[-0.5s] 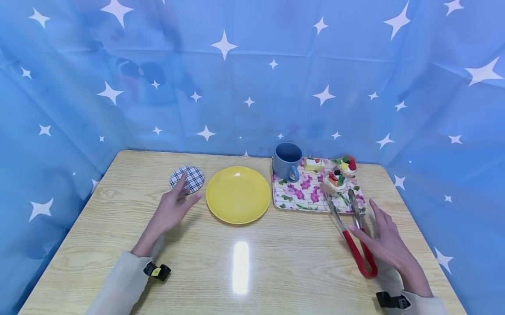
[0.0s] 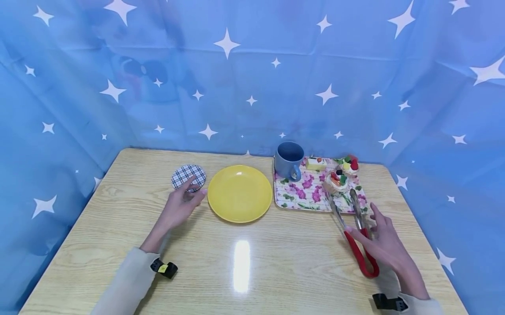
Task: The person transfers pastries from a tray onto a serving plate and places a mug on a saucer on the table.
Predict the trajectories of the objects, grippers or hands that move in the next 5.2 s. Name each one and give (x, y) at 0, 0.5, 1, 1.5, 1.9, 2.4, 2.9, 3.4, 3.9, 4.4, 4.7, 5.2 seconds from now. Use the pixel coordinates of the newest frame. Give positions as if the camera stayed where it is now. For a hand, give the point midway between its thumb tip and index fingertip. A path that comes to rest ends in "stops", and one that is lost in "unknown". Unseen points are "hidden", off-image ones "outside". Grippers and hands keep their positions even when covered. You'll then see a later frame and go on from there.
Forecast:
red-handled metal tongs: (355, 233) (355, 233) (355, 232) (355, 232) (355, 232) (356, 232) (357, 230) (360, 226) (359, 222) (358, 216) (356, 213) (354, 208)
left hand: (206, 182) (213, 185) (216, 189) stops
right hand: (367, 215) (365, 219) (361, 222) (360, 225) (362, 227) (363, 225) (363, 224) (365, 220) (365, 216) (363, 210) (360, 208) (357, 203)

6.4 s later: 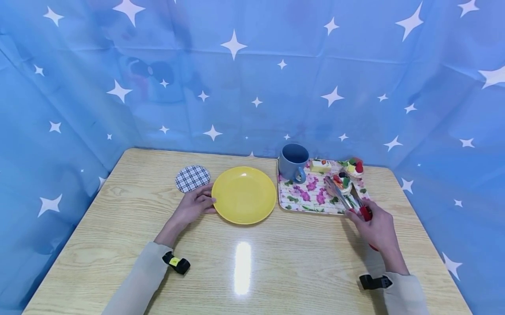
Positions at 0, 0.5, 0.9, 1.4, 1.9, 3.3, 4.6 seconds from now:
red-handled metal tongs: (358, 211) (354, 211) (351, 211) (347, 214) (345, 216) (332, 216) (314, 210)
white cream cupcake with mixed fruit: (342, 182) (337, 181) (333, 181) (328, 183) (326, 186) (309, 186) (290, 181)
right hand: (361, 206) (357, 206) (353, 207) (350, 209) (347, 211) (332, 213) (315, 207)

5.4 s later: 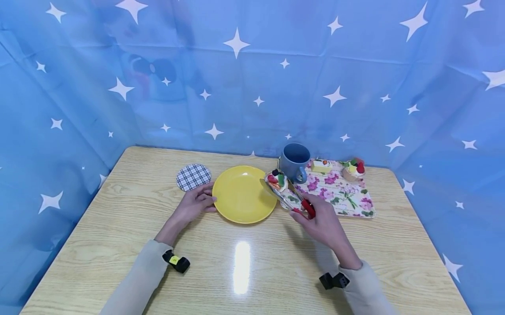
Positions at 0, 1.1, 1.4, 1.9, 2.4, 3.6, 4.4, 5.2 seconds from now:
red-handled metal tongs: (301, 207) (286, 201) (281, 199) (274, 198) (266, 194) (262, 194) (266, 195) (271, 196)
white cream cupcake with mixed fruit: (277, 181) (263, 176) (258, 176) (251, 175) (245, 174) (241, 176) stops
right hand: (301, 204) (286, 199) (281, 199) (274, 197) (268, 195) (263, 194) (268, 195) (273, 196)

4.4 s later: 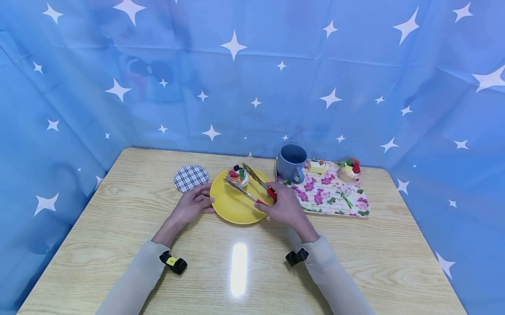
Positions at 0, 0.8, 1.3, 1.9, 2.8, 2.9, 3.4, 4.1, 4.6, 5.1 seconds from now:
red-handled metal tongs: (264, 195) (269, 197) (276, 193) (287, 190) (304, 187) (306, 187) (318, 188) (330, 189) (339, 189) (345, 189)
right hand: (266, 195) (270, 196) (277, 191) (287, 188) (305, 184) (307, 184) (319, 185) (331, 184) (341, 184) (349, 186)

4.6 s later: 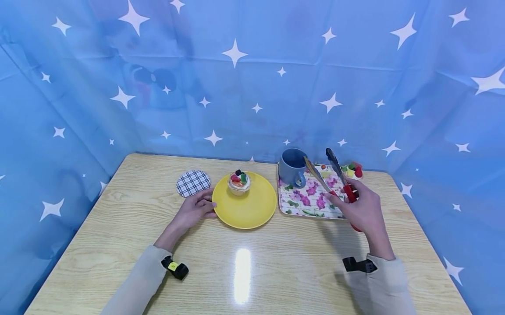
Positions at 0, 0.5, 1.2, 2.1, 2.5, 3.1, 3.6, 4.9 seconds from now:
red-handled metal tongs: (341, 192) (347, 192) (356, 194) (366, 196) stops
right hand: (343, 187) (351, 189) (361, 191) (373, 192) (375, 193) (375, 194) (374, 195) (371, 195)

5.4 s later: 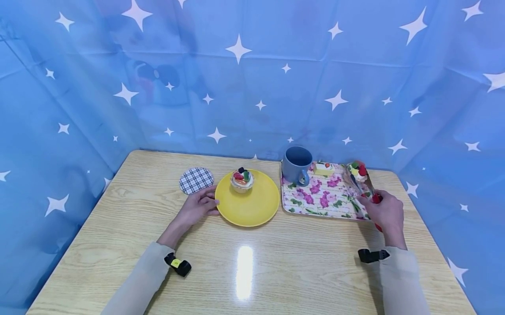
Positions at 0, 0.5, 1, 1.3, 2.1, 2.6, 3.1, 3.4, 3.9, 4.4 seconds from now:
red-handled metal tongs: (368, 197) (365, 198) (364, 200) (364, 201) (363, 203) (360, 205) (359, 206) (358, 208) (353, 209) (350, 210)
yellow cream cupcake with strawberry: (357, 172) (355, 171) (352, 172) (351, 172) (347, 172) (344, 173) (341, 175) (339, 176) (333, 177) (330, 177)
right hand: (375, 194) (373, 195) (371, 196) (369, 197) (368, 198) (365, 200) (363, 202) (361, 203) (356, 205) (354, 206)

